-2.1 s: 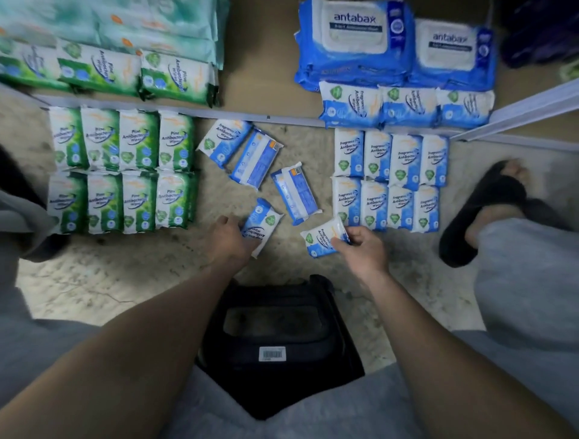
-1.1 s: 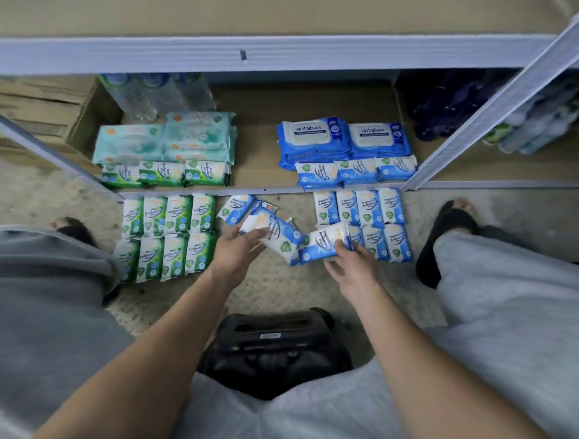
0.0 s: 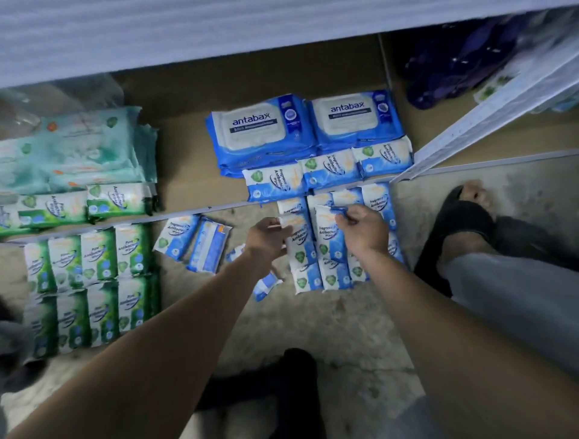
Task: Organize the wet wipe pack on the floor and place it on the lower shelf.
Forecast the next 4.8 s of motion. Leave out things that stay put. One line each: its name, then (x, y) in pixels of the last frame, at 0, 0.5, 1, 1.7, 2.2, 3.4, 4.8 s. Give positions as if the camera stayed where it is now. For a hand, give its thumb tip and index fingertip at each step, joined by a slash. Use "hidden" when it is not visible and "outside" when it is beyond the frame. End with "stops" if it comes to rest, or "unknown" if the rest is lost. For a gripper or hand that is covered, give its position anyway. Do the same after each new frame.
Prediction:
small blue and white wipe pack: (297, 234) (298, 233) (297, 221) stops
small blue and white wipe pack: (330, 233) (324, 225) (325, 215) stops
small blue and white wipe pack: (208, 245) (208, 245) (208, 245) (208, 245) (208, 245) (205, 251) (206, 275)
small blue and white wipe pack: (253, 272) (253, 272) (253, 272) (253, 272) (253, 272) (251, 273) (245, 280)
left hand: (290, 230)/(284, 226) (298, 263)/(285, 220) (300, 242)/(289, 207) (206, 281)/(190, 260) (181, 311)/(165, 292) (211, 266)/(196, 261) (211, 288)/(195, 282)
right hand: (338, 216)/(344, 220) (336, 257)/(336, 226) (328, 238)/(334, 213) (255, 273)/(269, 251) (233, 299)/(247, 269) (244, 282)/(259, 266) (243, 290)/(259, 281)

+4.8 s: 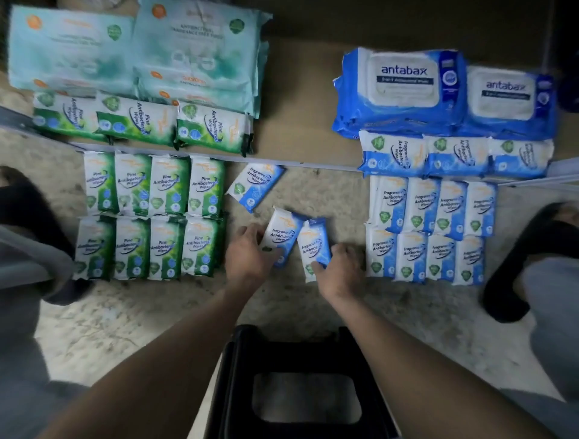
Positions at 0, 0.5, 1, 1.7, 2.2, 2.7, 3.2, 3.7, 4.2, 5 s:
small blue and white wipe pack: (280, 235) (312, 260) (407, 287) (451, 265) (463, 269) (461, 265) stops
small blue and white wipe pack: (314, 249) (362, 265) (460, 278) (474, 260) (479, 262) stops
small blue and white wipe pack: (254, 184) (254, 184) (254, 184) (254, 184) (254, 184) (254, 184) (263, 176) (267, 191) (319, 230) (423, 261)
left hand: (282, 250)/(265, 239) (308, 268)/(296, 258) (398, 296)/(387, 278) (438, 270)/(428, 264) (445, 268)/(436, 263) (354, 240)/(343, 225) (283, 195)/(268, 178) (273, 195)/(247, 187) (322, 229)/(307, 230) (416, 263)/(406, 260)
right hand: (314, 260)/(331, 254) (369, 281)/(377, 280) (466, 296)/(467, 294) (497, 273)/(499, 269) (491, 268)/(497, 262) (427, 240)/(442, 216) (403, 225)/(419, 199) (401, 226)/(417, 198) (437, 250)/(464, 225) (464, 268)/(467, 242)

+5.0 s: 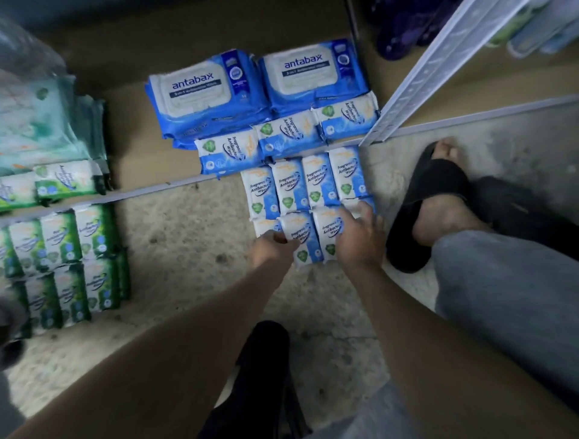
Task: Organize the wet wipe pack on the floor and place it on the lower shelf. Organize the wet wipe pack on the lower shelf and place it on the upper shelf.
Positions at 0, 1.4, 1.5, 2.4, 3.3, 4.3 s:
small blue and white wipe pack: (300, 238) (254, 308) hidden hidden hidden hidden
stack of three teal wipe packs: (45, 122) (45, 122) (45, 122) (45, 122) (45, 122) (55, 113)
left hand: (300, 241)/(289, 242) (127, 274)/(108, 236) (93, 289)/(72, 248) outside outside outside
right hand: (346, 233)/(343, 207) (175, 243)/(198, 198) (136, 254)/(164, 208) outside outside/(24, 161) (46, 131)/(75, 120)

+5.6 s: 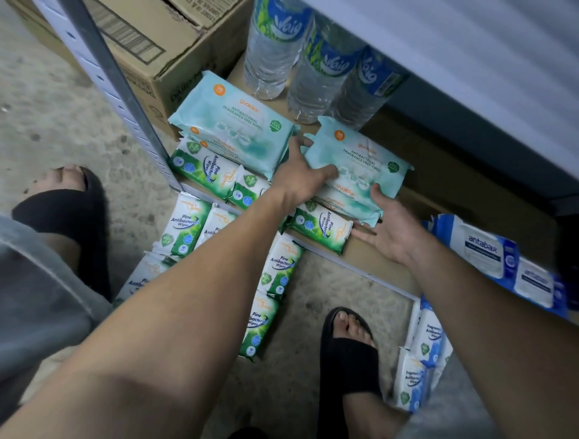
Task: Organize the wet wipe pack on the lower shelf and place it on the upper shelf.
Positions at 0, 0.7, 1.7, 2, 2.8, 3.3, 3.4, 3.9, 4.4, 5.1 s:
stack of three teal wipe packs: (355, 168) (391, 203) hidden hidden hidden hidden hidden hidden hidden hidden
left hand: (341, 174)/(314, 149) (354, 201)/(330, 145) unknown
right hand: (369, 184)/(364, 186) (419, 215)/(418, 203) unknown

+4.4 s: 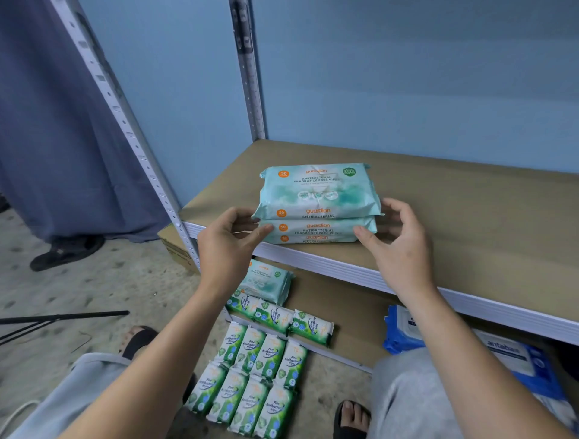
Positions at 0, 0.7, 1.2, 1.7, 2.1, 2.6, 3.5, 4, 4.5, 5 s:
stack of three teal wipe packs: (318, 202) (316, 197) (316, 196) (315, 199) (315, 185) (302, 158) (288, 133) (288, 131) (286, 136) (286, 136)
left hand: (270, 226)/(258, 216) (273, 226)/(263, 222) (270, 221)/(263, 224) (237, 200)/(241, 189) (245, 195)/(243, 190) (245, 196)/(241, 187) (243, 196)/(240, 190) (242, 196)/(240, 189) (245, 196)/(240, 190) (237, 201)/(225, 183)
right hand: (357, 226)/(374, 205) (355, 219)/(363, 217) (356, 215)/(363, 218) (319, 234)/(313, 183) (312, 218)/(308, 169) (294, 185)/(289, 143) (278, 156)/(273, 120) (280, 155)/(275, 118) (281, 162)/(280, 127) (274, 184)/(284, 151)

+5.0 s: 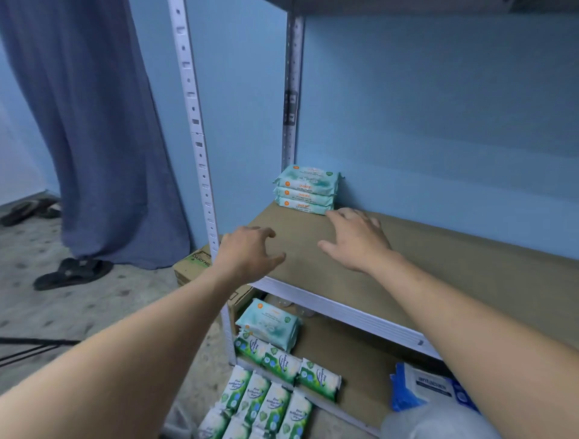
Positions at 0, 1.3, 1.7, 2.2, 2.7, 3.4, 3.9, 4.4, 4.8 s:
stack of two teal wipe packs: (269, 324) (269, 324) (267, 319) (272, 321) (279, 321) (273, 333) (272, 337) (357, 277) (394, 281)
left hand: (285, 251)/(273, 233) (264, 349)/(252, 339) (268, 328)/(256, 320) (263, 320)/(251, 315) (270, 321)/(259, 313) (265, 322)/(253, 303) (259, 311)/(248, 286) (335, 268)/(316, 242) (376, 286)/(362, 262)
right hand: (319, 240)/(327, 213) (292, 359)/(304, 350) (276, 338)/(282, 335) (281, 335)/(292, 327) (287, 338)/(301, 328) (283, 347)/(288, 339) (292, 351)/(290, 346) (386, 291)/(398, 265) (430, 303)/(438, 279)

